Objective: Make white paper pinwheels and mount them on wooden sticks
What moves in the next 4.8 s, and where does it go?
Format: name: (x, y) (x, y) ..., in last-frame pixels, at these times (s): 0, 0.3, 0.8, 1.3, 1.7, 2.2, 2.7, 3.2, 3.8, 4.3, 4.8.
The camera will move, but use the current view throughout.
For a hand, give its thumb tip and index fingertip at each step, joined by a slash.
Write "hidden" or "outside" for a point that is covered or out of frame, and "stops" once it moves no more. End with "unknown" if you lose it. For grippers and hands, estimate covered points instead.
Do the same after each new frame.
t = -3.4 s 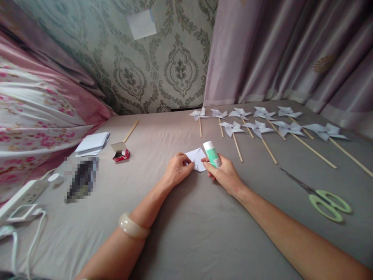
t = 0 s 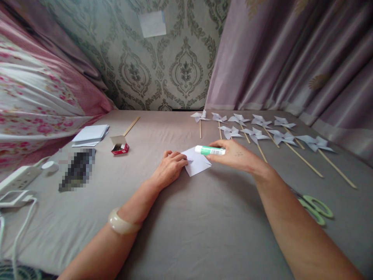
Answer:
green and white glue stick: (210, 151) (209, 145) (205, 146) (197, 150) (194, 151) (191, 152) (190, 153) (212, 135) (222, 138) (222, 145) (220, 146)
left hand: (186, 164)/(188, 166) (183, 163)/(188, 165) (186, 166)/(190, 167) (185, 166)/(190, 167) (185, 167)/(190, 167) (185, 167)/(189, 168) (187, 168)/(190, 169) (185, 167)/(191, 168) (187, 170)/(191, 171) stops
right hand: (209, 157)/(207, 152) (206, 150)/(209, 144) (201, 148)/(206, 139) (197, 153)/(192, 140) (195, 154)/(189, 141) (193, 155)/(186, 143) (194, 157)/(185, 144) (210, 136)/(215, 130) (217, 143)/(218, 140) (215, 153)/(218, 147) (204, 176)/(202, 169)

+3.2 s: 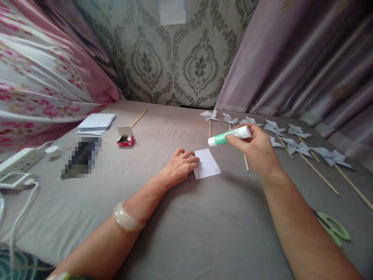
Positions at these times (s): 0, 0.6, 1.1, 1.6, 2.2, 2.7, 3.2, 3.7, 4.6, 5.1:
green and white glue stick: (229, 136) (238, 141) (234, 148) stops
left hand: (192, 167)/(198, 168) (195, 170)/(199, 172) (196, 174)/(199, 174) (196, 171)/(199, 172) (193, 172)/(199, 173) (195, 172)/(198, 174) stops
right hand: (226, 137)/(231, 131) (230, 145)/(231, 142) (224, 156)/(228, 150) (212, 178)/(211, 171) (211, 180)/(206, 172) (204, 179)/(203, 174) (204, 173)/(203, 177) (205, 167)/(204, 168) (205, 166)/(202, 165) (205, 165)/(200, 164)

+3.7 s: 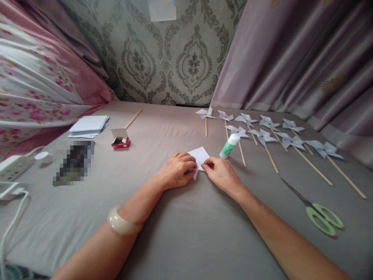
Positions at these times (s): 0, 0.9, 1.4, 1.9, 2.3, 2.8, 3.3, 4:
white paper square with diagonal cuts: (199, 159) (198, 158) (198, 158) (198, 156) (198, 156) (200, 157) (206, 160) (209, 161)
left hand: (194, 172)/(197, 171) (195, 172)/(200, 171) (195, 172)/(200, 170) (202, 174)/(202, 171) (205, 176)/(203, 172) (205, 175)/(204, 171) (206, 172)/(208, 169) (200, 169)/(204, 169)
right hand: (203, 165)/(202, 167) (203, 164)/(200, 164) (202, 164)/(198, 163) (206, 165)/(200, 165) (207, 165)/(200, 167) (210, 164)/(201, 162) (221, 156)/(226, 146) (229, 155)/(221, 148)

